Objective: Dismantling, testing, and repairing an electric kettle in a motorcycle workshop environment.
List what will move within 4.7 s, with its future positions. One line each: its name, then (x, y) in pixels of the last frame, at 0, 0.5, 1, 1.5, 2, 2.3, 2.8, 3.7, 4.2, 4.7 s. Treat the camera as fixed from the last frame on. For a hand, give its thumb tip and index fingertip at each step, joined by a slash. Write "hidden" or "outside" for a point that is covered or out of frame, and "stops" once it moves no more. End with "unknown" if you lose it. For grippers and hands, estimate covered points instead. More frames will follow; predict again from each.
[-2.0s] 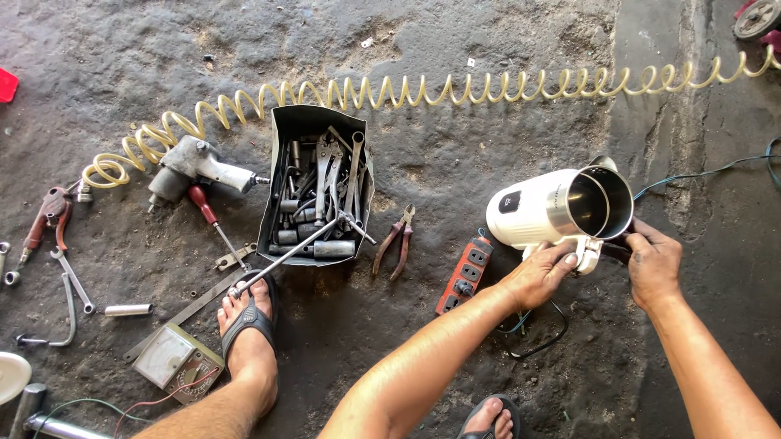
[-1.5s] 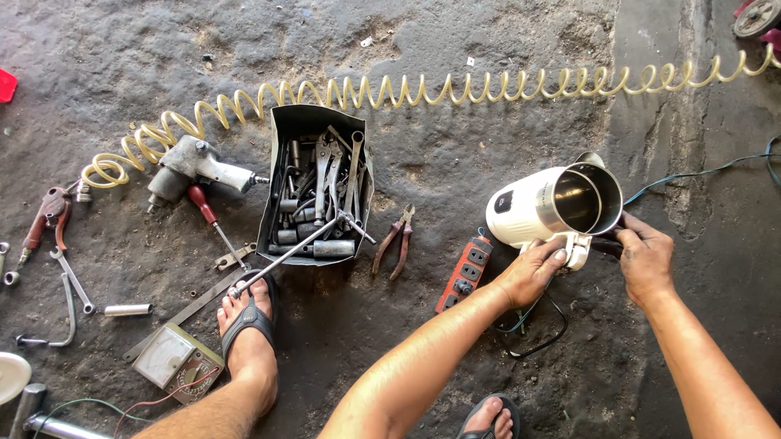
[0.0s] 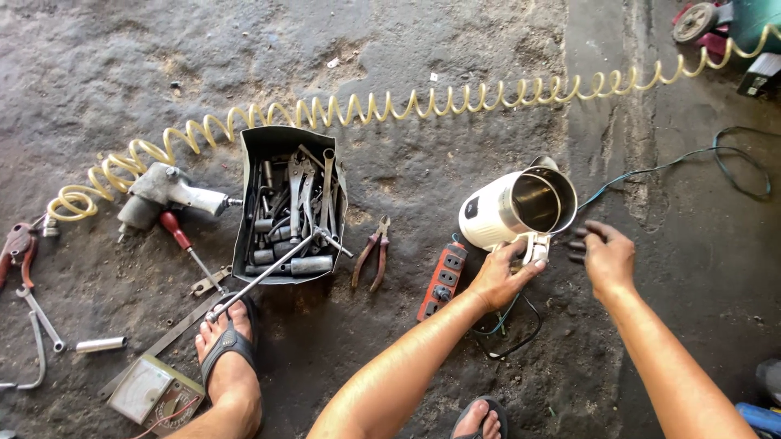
left hand: (543, 265)/(533, 243) (543, 263)/(533, 241) (542, 255)/(528, 246) (550, 255)/(539, 246) (552, 248)/(539, 247) (532, 252)/(528, 254) (527, 311)/(534, 322) (592, 426)/(588, 438) outside outside
right hand: (588, 234)/(585, 219) (590, 243)/(589, 232) (589, 247)/(590, 236) (582, 239)/(578, 228) (571, 248)/(559, 246) (568, 251)/(556, 248) (563, 247)/(546, 246) (542, 247)/(527, 245) (536, 247)/(521, 243) (535, 243)/(519, 243)

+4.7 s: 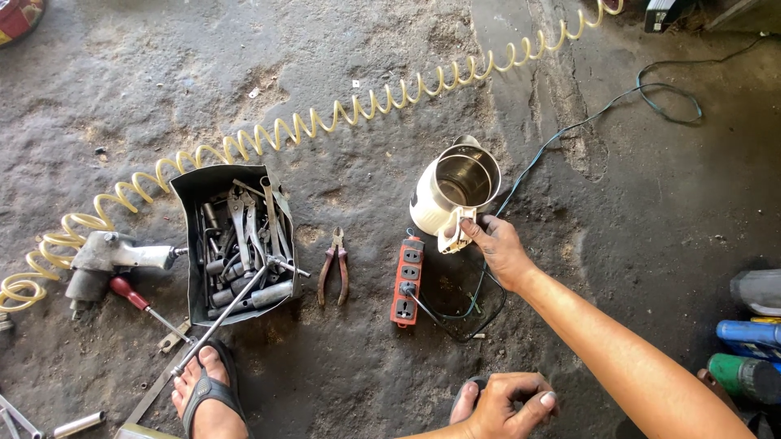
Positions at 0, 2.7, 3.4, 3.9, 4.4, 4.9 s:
cream electric kettle with steel rim: (454, 194) (465, 186) (457, 178) (503, 162) (470, 195) (468, 200)
right hand: (464, 221)/(454, 225) (505, 203)/(490, 204) (532, 170)/(493, 178) (576, 156)/(568, 149) (579, 171)/(569, 169) (590, 166)/(558, 155)

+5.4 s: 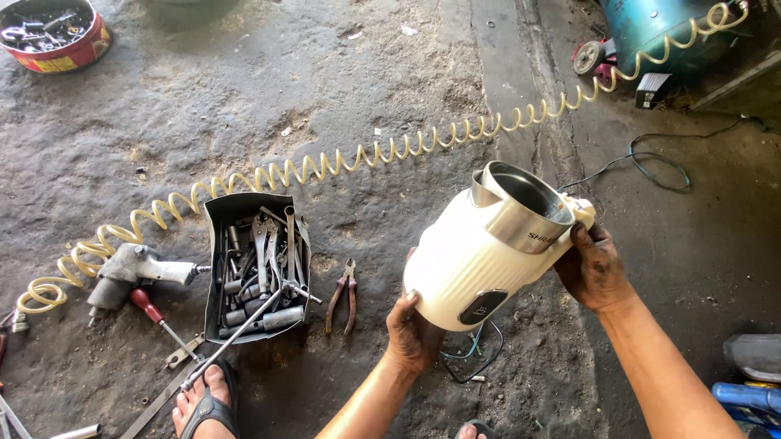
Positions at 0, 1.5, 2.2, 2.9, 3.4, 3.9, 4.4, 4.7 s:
cream electric kettle with steel rim: (491, 250) (484, 264) (486, 273) (501, 278) (506, 277) (515, 270) stops
left hand: (416, 297)/(420, 251) (464, 314)/(431, 258) (420, 265)/(430, 274) (436, 269)/(467, 287) (455, 294)/(472, 301) (471, 314)/(478, 294) stops
right hand: (578, 230)/(557, 208) (564, 225)/(553, 226) (596, 205)/(538, 219) (607, 202)/(553, 209) (617, 202)/(559, 207) (628, 201)/(568, 205) stops

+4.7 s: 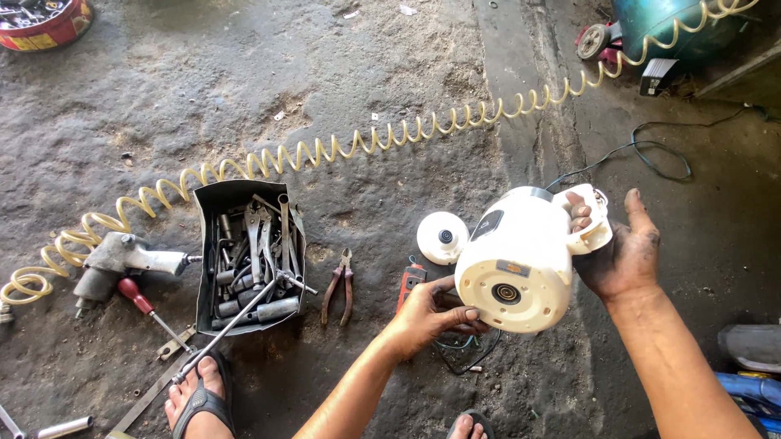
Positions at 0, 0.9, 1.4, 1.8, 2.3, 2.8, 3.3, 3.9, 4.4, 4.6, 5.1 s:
cream electric kettle with steel rim: (519, 261) (491, 236) (483, 212) (484, 209) (483, 208) (473, 218) (475, 223) (470, 223) (479, 219) (493, 212) (503, 209)
left hand: (474, 312)/(481, 288) (447, 291)/(443, 255) (444, 251)/(432, 219) (460, 250)/(442, 207) (444, 231)/(448, 216) (429, 241)/(437, 233) (387, 240)/(403, 231) (373, 233)/(392, 227) (368, 236)/(387, 231) stops
right hand: (639, 187)/(573, 192) (584, 207)/(542, 205) (506, 244)/(503, 230) (490, 246)/(489, 230) (502, 234)/(479, 229) (494, 248)/(468, 249) (503, 253)/(468, 254) (489, 258)/(461, 256) (510, 233)/(474, 224) (516, 230)/(478, 219) (506, 239)/(475, 229)

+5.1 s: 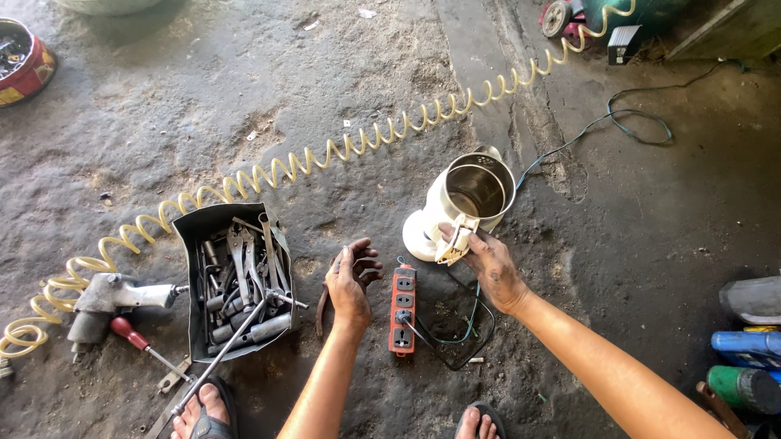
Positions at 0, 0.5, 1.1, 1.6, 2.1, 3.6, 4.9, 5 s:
cream electric kettle with steel rim: (470, 202) (473, 206) (478, 208) (478, 208) (471, 218) (460, 237) (451, 234) (451, 235)
left hand: (345, 249)/(365, 243) (346, 250)/(365, 244) (350, 252)/(369, 247) (352, 255)/(371, 250) (406, 259)/(420, 256) (443, 283)/(438, 277) (443, 292)/(440, 289) (444, 292)/(441, 289)
right hand: (475, 232)/(446, 225) (465, 241)/(450, 225) (484, 236)/(458, 228) (468, 255)/(448, 234) (453, 278)/(440, 243) (465, 291)/(446, 256) (461, 297)/(449, 262) (462, 298)/(449, 263)

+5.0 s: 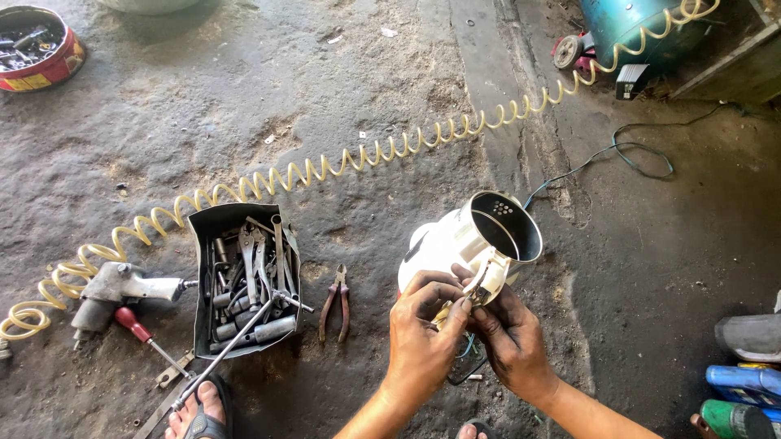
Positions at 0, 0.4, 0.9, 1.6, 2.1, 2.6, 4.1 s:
cream electric kettle with steel rim: (473, 248) (474, 248) (492, 255) (487, 251) (489, 251) (475, 266) (518, 206)
left hand: (466, 302)/(462, 299) (466, 303)/(464, 300) (477, 306)/(467, 291) (472, 311)/(466, 299) (477, 313)/(472, 302) (448, 288)/(446, 285) (492, 185)/(502, 197)
right hand: (479, 310)/(468, 275) (479, 310)/(470, 277) (485, 309)/(471, 263) (486, 324)/(464, 269) (490, 324)/(469, 273) (526, 299)/(485, 283) (517, 229)/(513, 215)

